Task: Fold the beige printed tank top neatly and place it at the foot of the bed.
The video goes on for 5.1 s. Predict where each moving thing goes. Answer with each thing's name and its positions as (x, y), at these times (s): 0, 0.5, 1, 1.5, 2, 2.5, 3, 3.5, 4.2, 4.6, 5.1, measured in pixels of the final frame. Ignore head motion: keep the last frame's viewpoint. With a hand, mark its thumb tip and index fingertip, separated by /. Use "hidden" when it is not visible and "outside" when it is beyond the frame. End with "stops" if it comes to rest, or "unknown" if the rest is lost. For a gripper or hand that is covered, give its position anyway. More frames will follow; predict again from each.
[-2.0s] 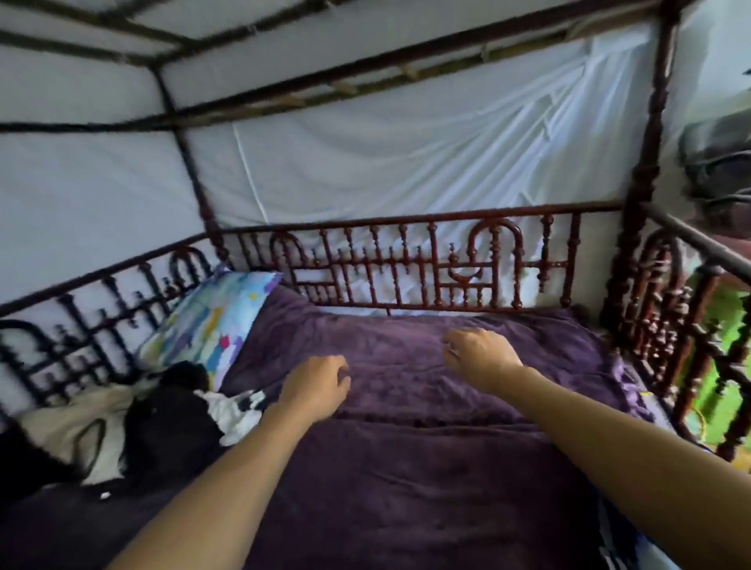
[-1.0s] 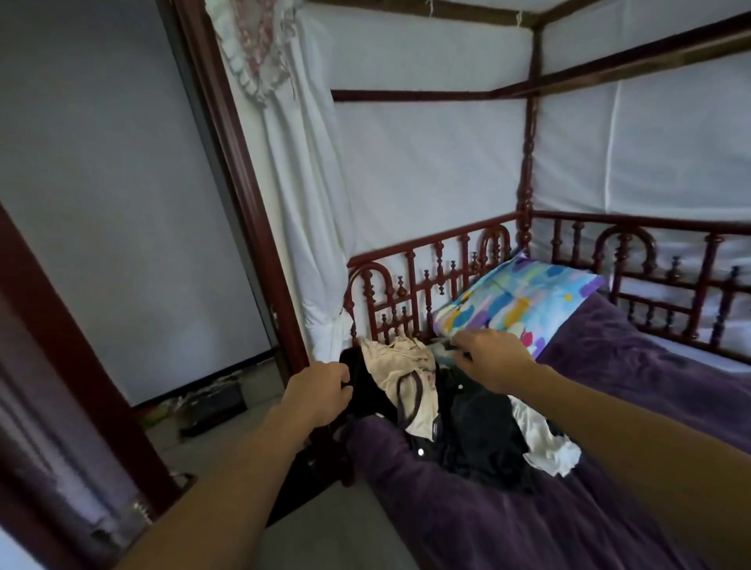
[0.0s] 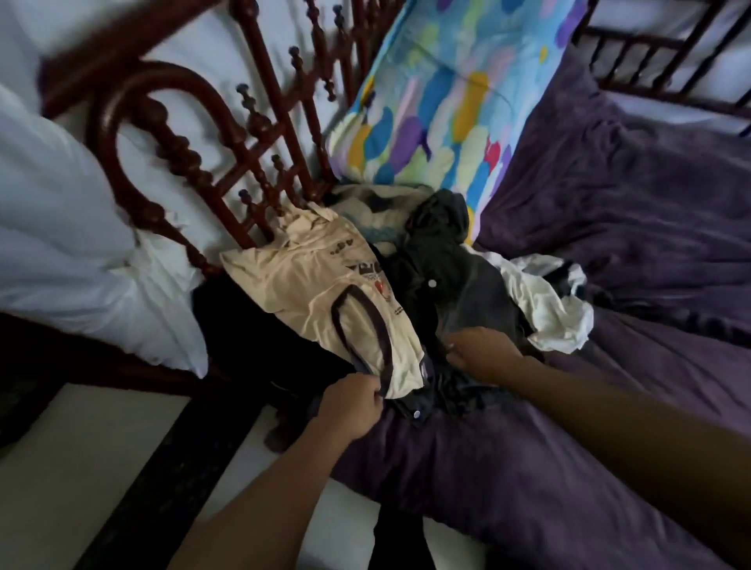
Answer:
beige printed tank top: (325, 286) (314, 276) (327, 282) (356, 304) (517, 267) (715, 125) (741, 79) (707, 82) outside outside outside
left hand: (379, 393)/(374, 395) (374, 334)/(380, 332) (414, 327)/(420, 317) (451, 352)/(419, 354) outside/(562, 87) outside unknown
right hand: (449, 355)/(451, 351) (410, 369)/(418, 387) (462, 380)/(456, 378) (544, 341)/(543, 356) unknown

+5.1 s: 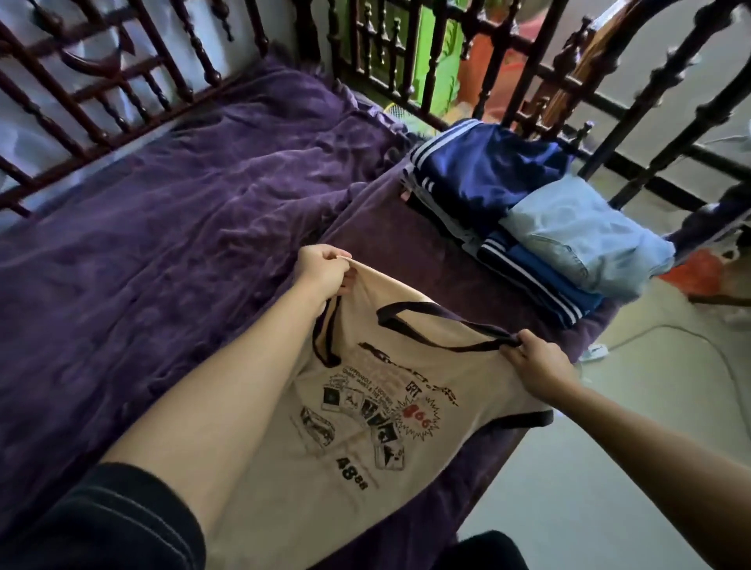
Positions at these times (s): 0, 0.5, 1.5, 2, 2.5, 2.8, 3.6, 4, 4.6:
beige printed tank top: (346, 429) (357, 401) (331, 403) (323, 402) (313, 382) (322, 378) (362, 435) (339, 417) (305, 382)
left hand: (340, 265)/(353, 259) (316, 323)/(307, 317) (162, 400)/(165, 398) (153, 396)/(154, 400) (176, 398)/(159, 396) (259, 499)/(251, 515) outside outside (225, 412)/(222, 401)
right hand: (500, 342)/(513, 351) (466, 314)/(463, 304) (307, 299)/(306, 301) (313, 314)/(322, 311) (321, 312)/(320, 300) (385, 461)/(375, 440) (476, 452)/(479, 454) (415, 378)/(411, 374) (335, 354)/(328, 352)

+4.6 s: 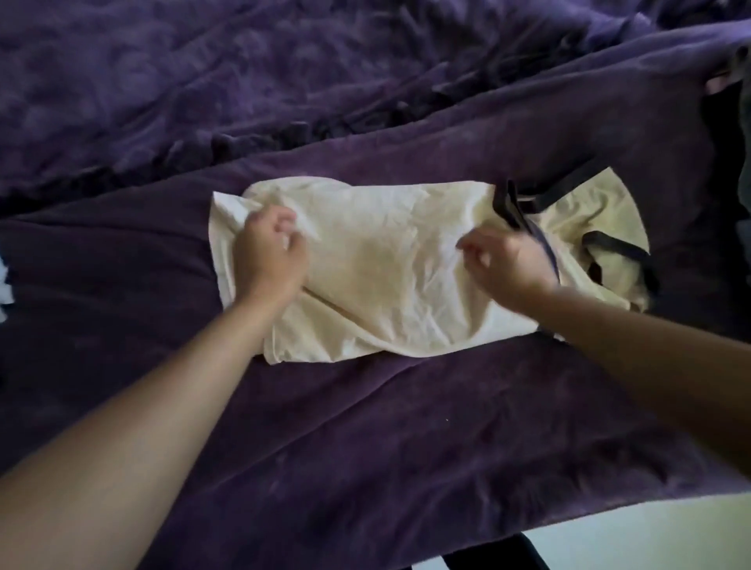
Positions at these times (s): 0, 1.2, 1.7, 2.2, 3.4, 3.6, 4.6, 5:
beige printed tank top: (411, 264) (554, 245) (439, 270) (362, 284) (281, 294) (358, 327) outside outside
left hand: (292, 234)/(294, 215) (440, 308)/(429, 291) (452, 322)/(454, 295) (371, 352)/(373, 328) (274, 278)/(265, 244) (333, 309)/(324, 268) outside outside
right hand: (471, 254)/(461, 245) (607, 238)/(594, 204) (532, 249)/(538, 242) (418, 235)/(427, 215) (336, 274)/(351, 236) (407, 305)/(417, 255) outside outside

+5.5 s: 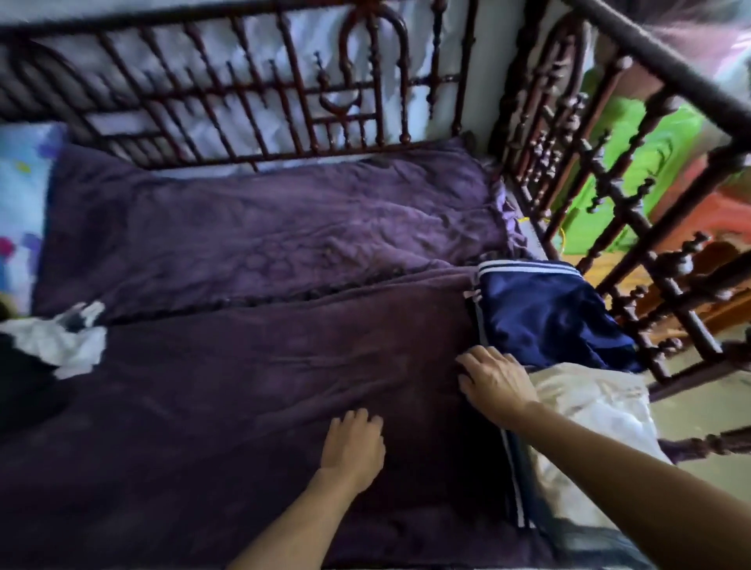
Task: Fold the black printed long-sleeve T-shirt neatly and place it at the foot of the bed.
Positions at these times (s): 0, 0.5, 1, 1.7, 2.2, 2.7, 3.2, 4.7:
left hand: (380, 432)/(377, 421) outside outside outside outside outside outside outside
right hand: (464, 383)/(462, 369) (119, 457)/(115, 444) outside outside outside outside outside outside

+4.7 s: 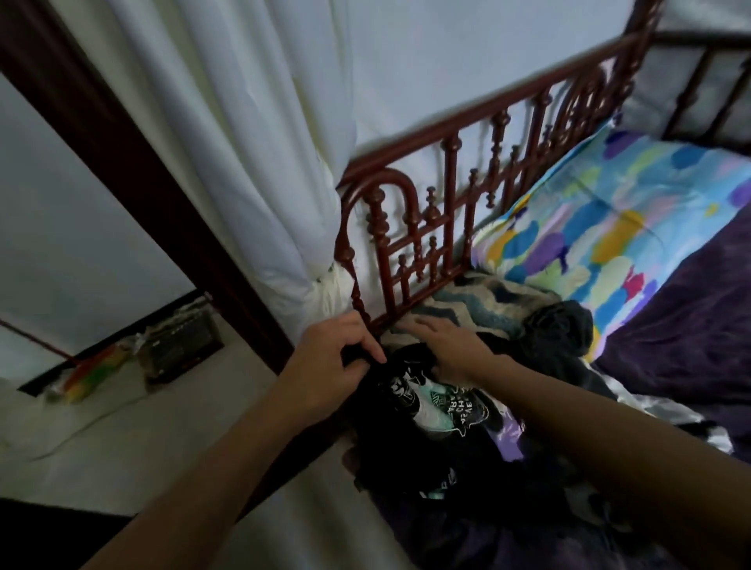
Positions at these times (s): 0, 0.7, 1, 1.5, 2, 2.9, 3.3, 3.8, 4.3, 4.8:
black printed long-sleeve T-shirt: (434, 429) (522, 448) outside outside outside hidden hidden hidden hidden hidden
left hand: (359, 362)/(381, 362) (461, 179)/(470, 177) outside (746, 401)/(703, 388) outside outside outside unknown
right hand: (429, 365)/(404, 329) (647, 488)/(659, 482) (741, 502)/(669, 451) outside outside unknown

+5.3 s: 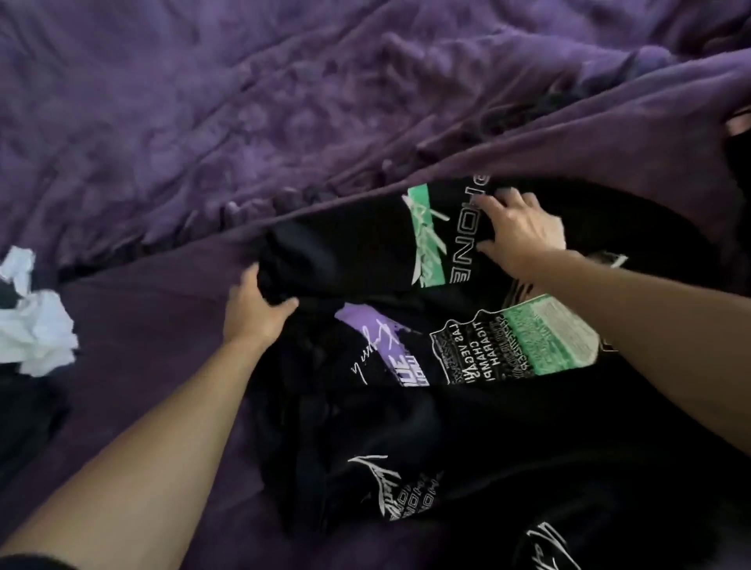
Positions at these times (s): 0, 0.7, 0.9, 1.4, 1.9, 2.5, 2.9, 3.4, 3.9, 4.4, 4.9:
black printed long-sleeve T-shirt: (469, 382) (470, 357) (473, 351) (467, 349) (455, 375) (449, 384) (448, 400) (455, 426) (451, 406) (451, 385) (444, 402)
left hand: (294, 300)/(259, 268) (329, 290)/(297, 266) (279, 265)/(269, 263) (293, 338)/(269, 331) (241, 517)/(232, 519) outside outside (289, 440)/(288, 443) (252, 479)/(256, 480) (326, 482)/(319, 454) (274, 467)/(263, 455)
right hand: (482, 246)/(479, 204) (501, 227)/(505, 192) (514, 207)/(516, 198) (523, 308)/(523, 284) (605, 496)/(601, 470) (576, 566)/(564, 549) (589, 550)/(578, 566) (525, 514)/(539, 429) (656, 484)/(632, 468) (572, 474)/(592, 439) (607, 464)/(617, 451)

